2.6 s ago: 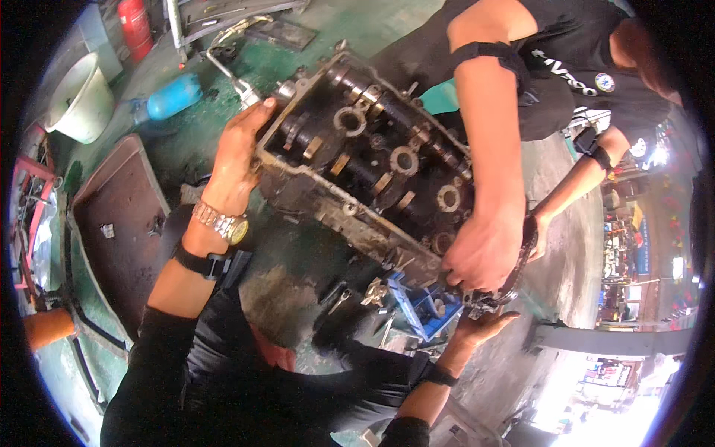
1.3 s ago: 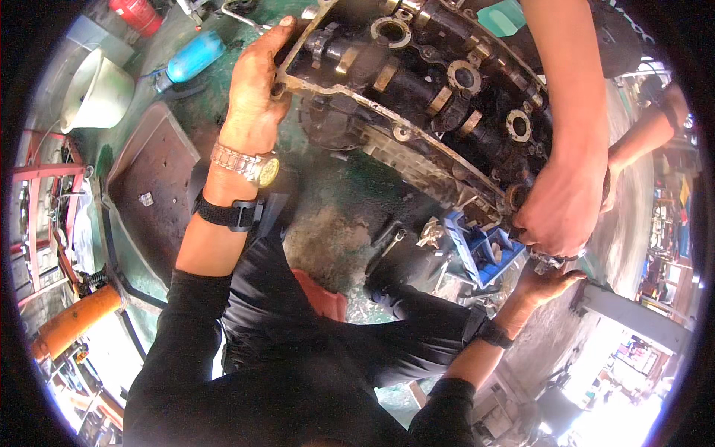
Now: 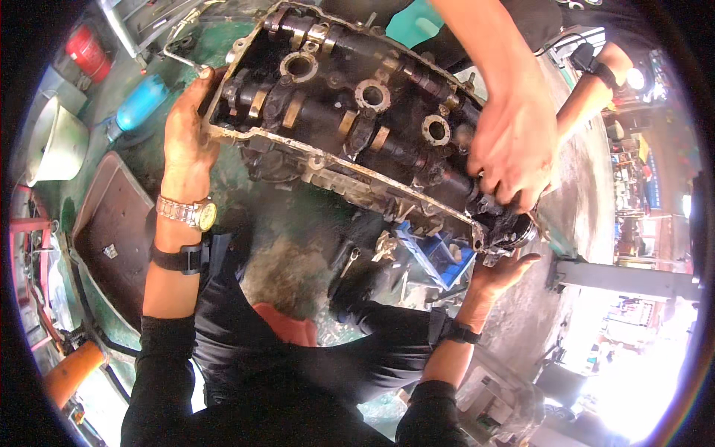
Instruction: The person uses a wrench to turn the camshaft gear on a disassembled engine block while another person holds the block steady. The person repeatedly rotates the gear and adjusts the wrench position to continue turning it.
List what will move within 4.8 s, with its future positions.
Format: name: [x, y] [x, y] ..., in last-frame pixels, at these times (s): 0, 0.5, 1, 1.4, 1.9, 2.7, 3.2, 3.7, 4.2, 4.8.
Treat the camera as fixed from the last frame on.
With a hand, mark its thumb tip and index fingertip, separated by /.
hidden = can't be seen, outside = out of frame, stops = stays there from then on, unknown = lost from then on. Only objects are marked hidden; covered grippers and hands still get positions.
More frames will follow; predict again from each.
metal open-ended wrench: [534, 217] [515, 224] [497, 231] [495, 231] [495, 229] [501, 235] [499, 230] [511, 212] [498, 235] [495, 230]

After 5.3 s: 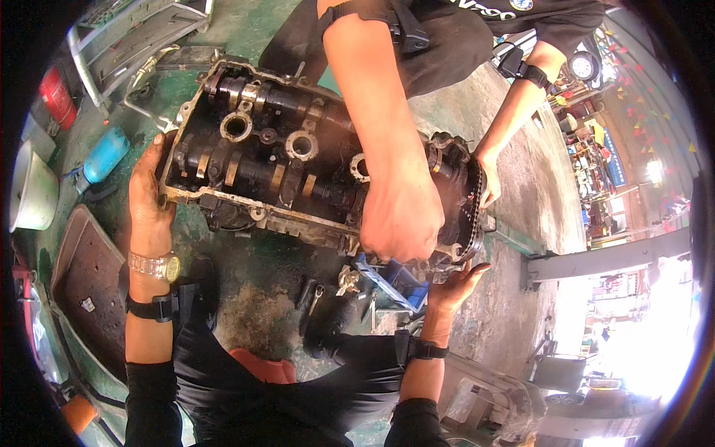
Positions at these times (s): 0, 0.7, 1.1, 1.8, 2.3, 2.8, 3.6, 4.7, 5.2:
metal open-ended wrench: [445, 248] [455, 227] [462, 208] [437, 242] [440, 244] [462, 228] [415, 186] [390, 210] [452, 216]
left hand: [157, 138]/[177, 133] [156, 137]/[177, 133] [157, 138]/[177, 133] [157, 137]/[178, 132] [159, 136]/[180, 131] [168, 135]/[181, 131] [142, 139]/[157, 130] [137, 134]/[149, 125] [165, 147]/[182, 140]
right hand: [492, 267]/[464, 238] [492, 264]/[465, 236] [493, 265]/[466, 237] [493, 265]/[464, 236] [493, 265]/[466, 238] [496, 264]/[475, 243] [475, 260]/[451, 238] [474, 256]/[448, 229] [484, 262]/[464, 238]

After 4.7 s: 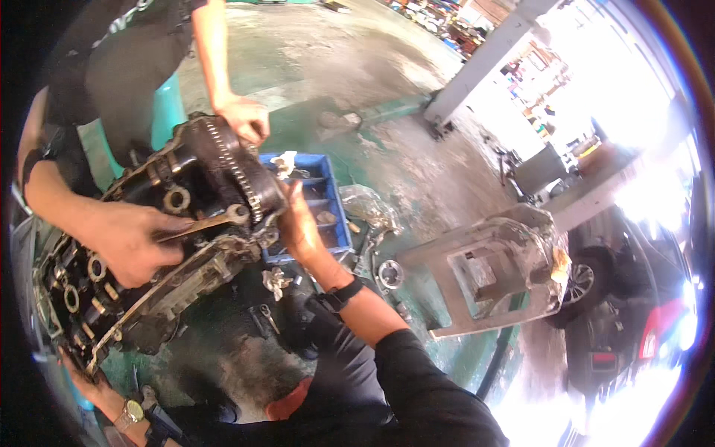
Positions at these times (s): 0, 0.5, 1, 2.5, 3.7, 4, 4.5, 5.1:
metal open-ended wrench: [201, 225] [258, 169] [297, 130] [240, 223] [230, 203] [235, 230] [243, 224] [246, 196]
left hand: [64, 355]/[64, 341] [71, 349]/[74, 333] [76, 366]/[75, 352] [66, 348]/[71, 332] stops
right hand: [300, 181]/[269, 180] [316, 174]/[288, 172] [326, 176]/[307, 177] [307, 185]/[282, 182] [313, 184]/[281, 182] stops

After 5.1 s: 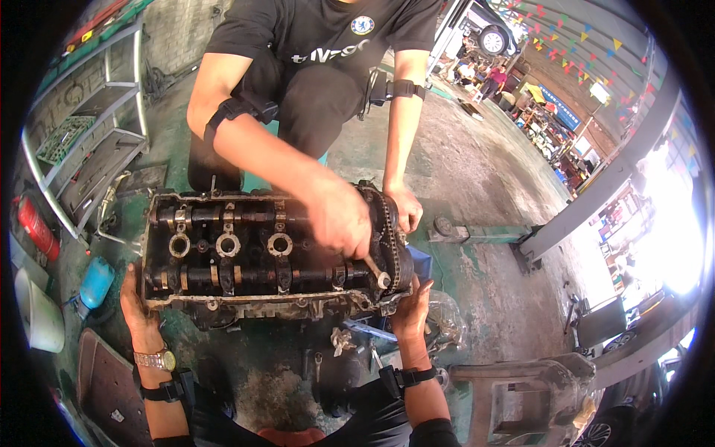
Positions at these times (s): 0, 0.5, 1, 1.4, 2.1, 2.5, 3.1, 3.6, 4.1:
metal open-ended wrench: [372, 265] [399, 214] [361, 276] [363, 279] [386, 245] [394, 207] [362, 279] [367, 275] [384, 248]

